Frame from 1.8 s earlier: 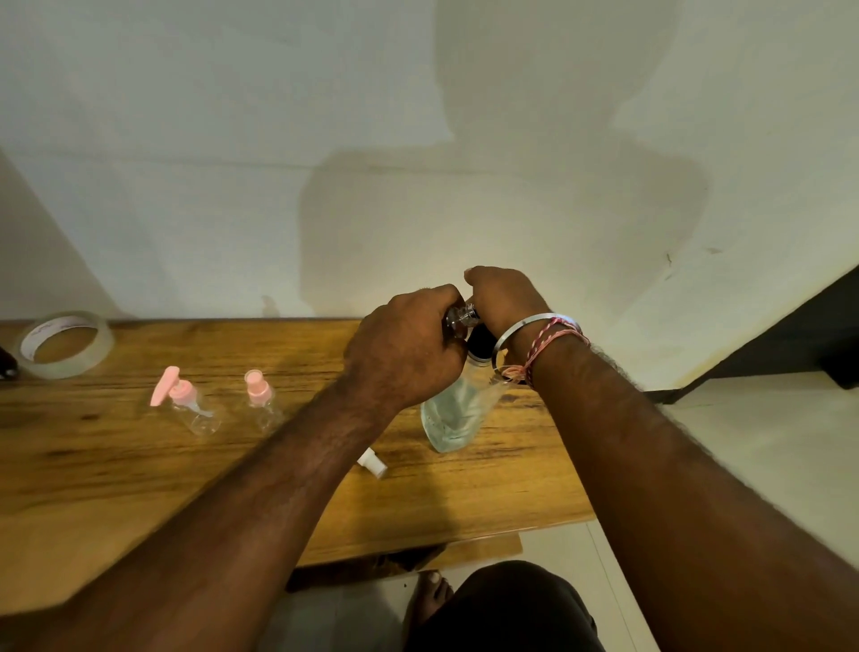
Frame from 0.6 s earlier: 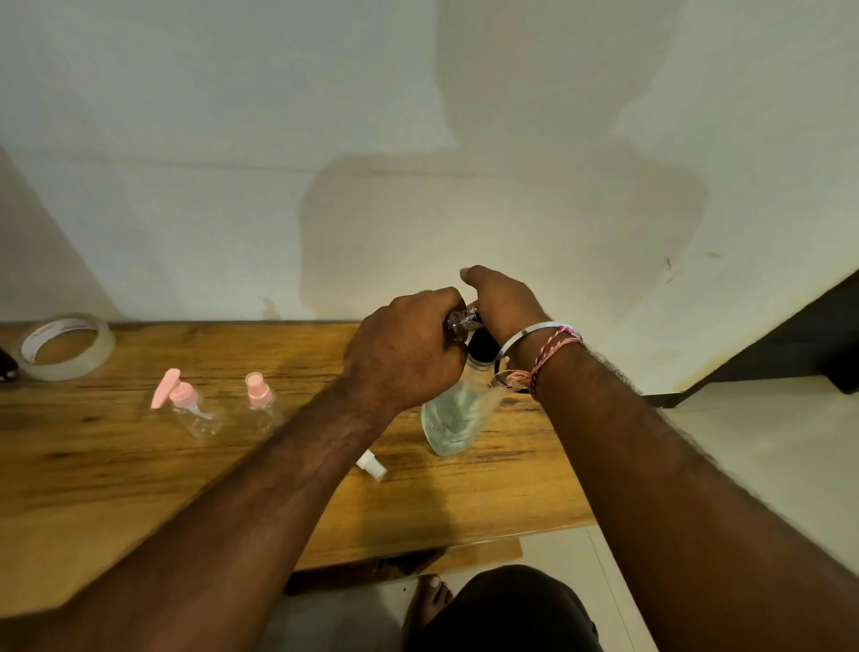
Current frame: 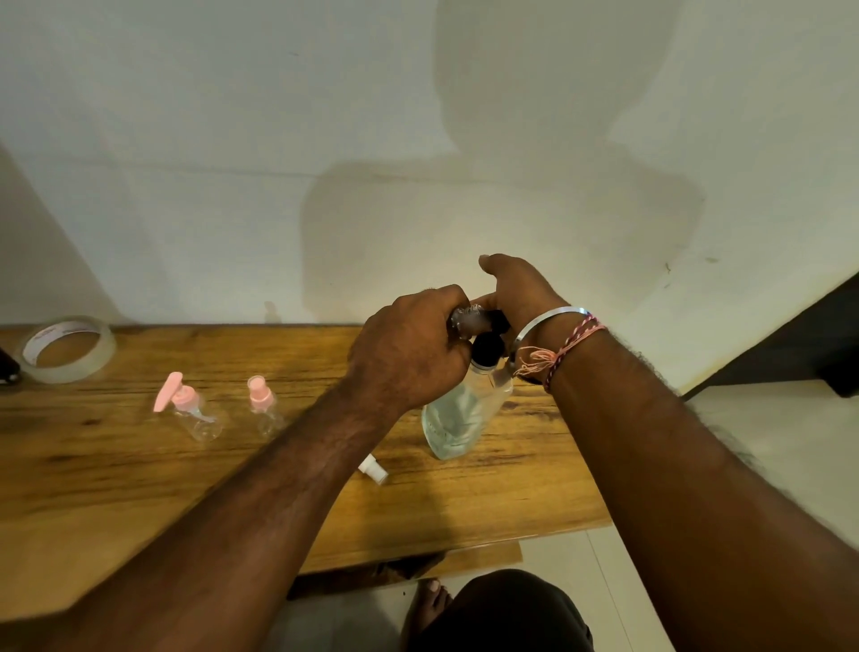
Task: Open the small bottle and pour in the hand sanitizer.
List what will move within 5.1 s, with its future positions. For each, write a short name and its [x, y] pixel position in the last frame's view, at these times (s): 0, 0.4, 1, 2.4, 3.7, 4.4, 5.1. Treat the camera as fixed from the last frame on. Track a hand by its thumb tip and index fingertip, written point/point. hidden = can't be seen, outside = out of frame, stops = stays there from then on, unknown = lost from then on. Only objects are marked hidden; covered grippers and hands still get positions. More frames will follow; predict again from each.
right hand: [478, 263]/[462, 307] [495, 290]/[482, 290] [458, 261]/[450, 313] [456, 259]/[456, 290] [485, 297]/[475, 299] [470, 270]/[461, 305] [505, 286]/[498, 280]

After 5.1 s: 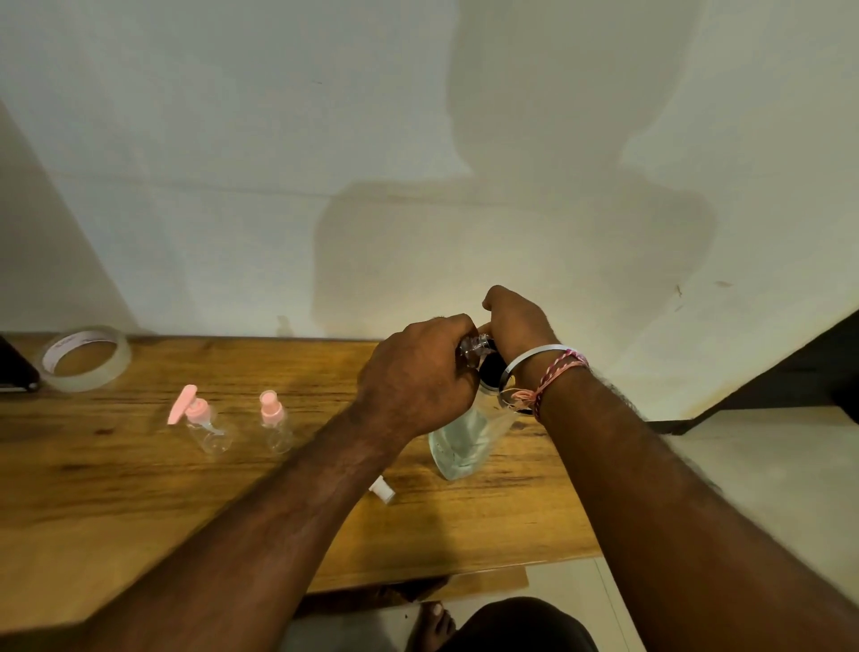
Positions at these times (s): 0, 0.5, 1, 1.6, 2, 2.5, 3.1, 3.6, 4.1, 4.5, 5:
right hand: [517, 307]/[511, 301] [480, 297]/[473, 325] [508, 308]/[516, 303] [472, 296]/[464, 323] [478, 307]/[469, 324] [473, 299]/[468, 323] [479, 304]/[475, 321] [482, 305]/[475, 322] [476, 306]/[470, 324] [485, 306]/[477, 317] [478, 300]/[467, 328]

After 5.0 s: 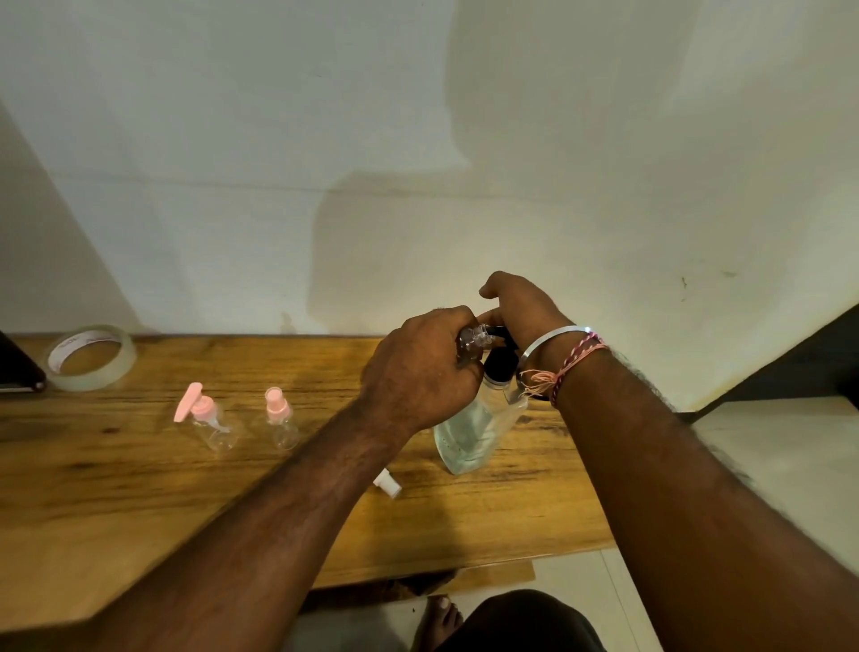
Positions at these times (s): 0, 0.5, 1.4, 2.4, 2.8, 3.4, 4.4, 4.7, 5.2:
right hand: [482, 293]/[471, 322] [495, 303]/[490, 305] [493, 304]/[479, 307] [483, 297]/[478, 316] [478, 300]/[473, 318] [475, 298]/[472, 317] [476, 297]/[476, 315] [485, 300]/[481, 323] [475, 298]/[470, 325]

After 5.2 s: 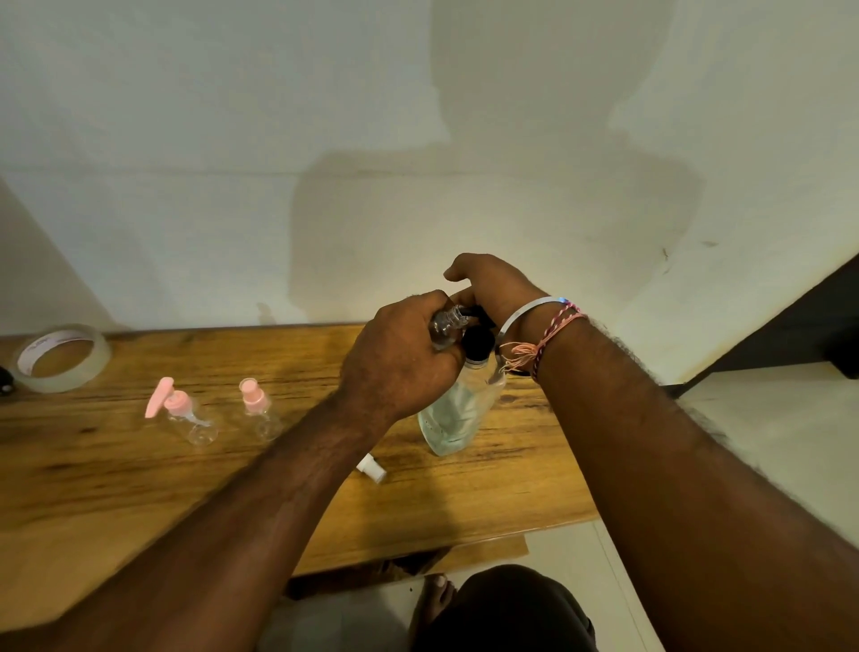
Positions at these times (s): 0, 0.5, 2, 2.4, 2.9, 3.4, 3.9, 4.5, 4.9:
right hand: [447, 278]/[444, 306] [453, 281]/[451, 299] [444, 275]/[440, 299] [438, 269]/[437, 305] [455, 280]/[451, 297] [437, 268]/[435, 305] [443, 273]/[440, 299] [439, 260]/[440, 305] [443, 270]/[439, 299]

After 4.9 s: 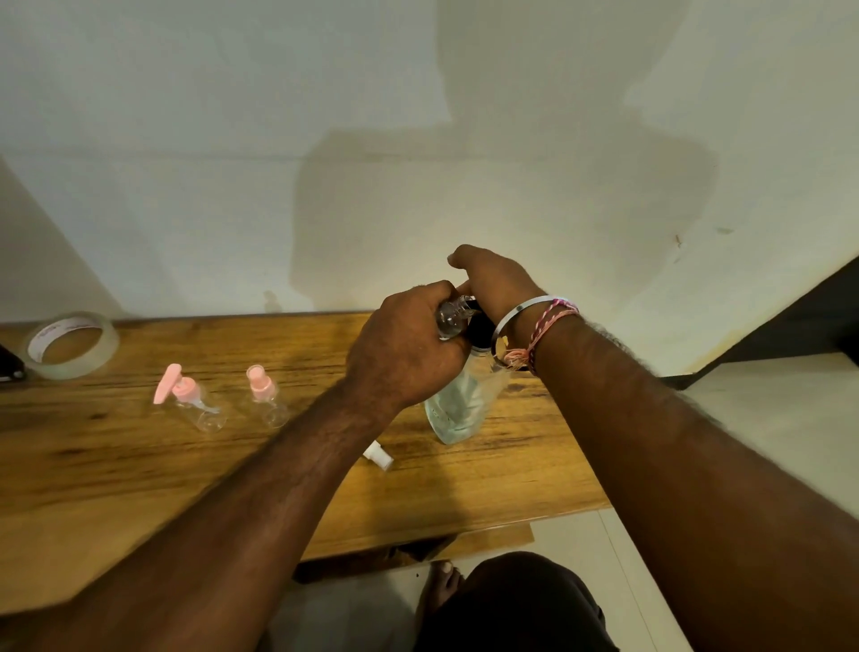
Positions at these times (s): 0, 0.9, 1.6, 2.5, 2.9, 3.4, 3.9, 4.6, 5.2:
right hand: [452, 255]/[447, 285] [440, 242]/[442, 287] [457, 233]/[451, 284] [460, 240]/[449, 277] [456, 227]/[455, 259] [451, 246]/[449, 274] [451, 242]/[449, 281] [449, 256]/[447, 281] [445, 248]/[445, 286]

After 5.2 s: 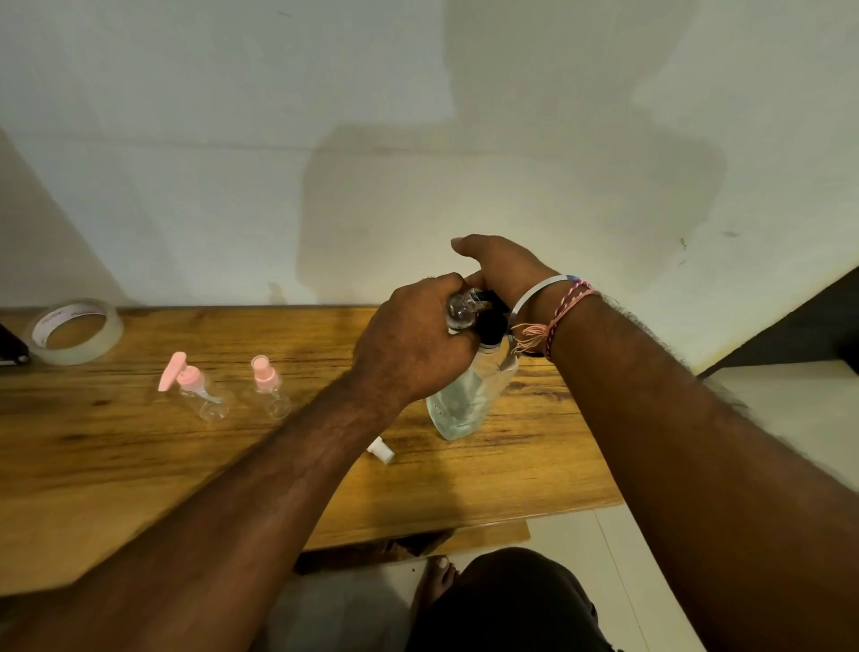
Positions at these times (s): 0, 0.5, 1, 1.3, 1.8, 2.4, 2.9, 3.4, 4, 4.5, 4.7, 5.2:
right hand: [452, 244]/[450, 282] [454, 246]/[453, 277] [448, 247]/[447, 288] [454, 253]/[453, 278] [453, 235]/[450, 276] [467, 257]/[463, 279] [462, 239]/[452, 271] [469, 262]/[457, 275] [457, 253]/[450, 274] [473, 258]/[465, 269] [467, 255]/[465, 265] [456, 261]/[452, 284]

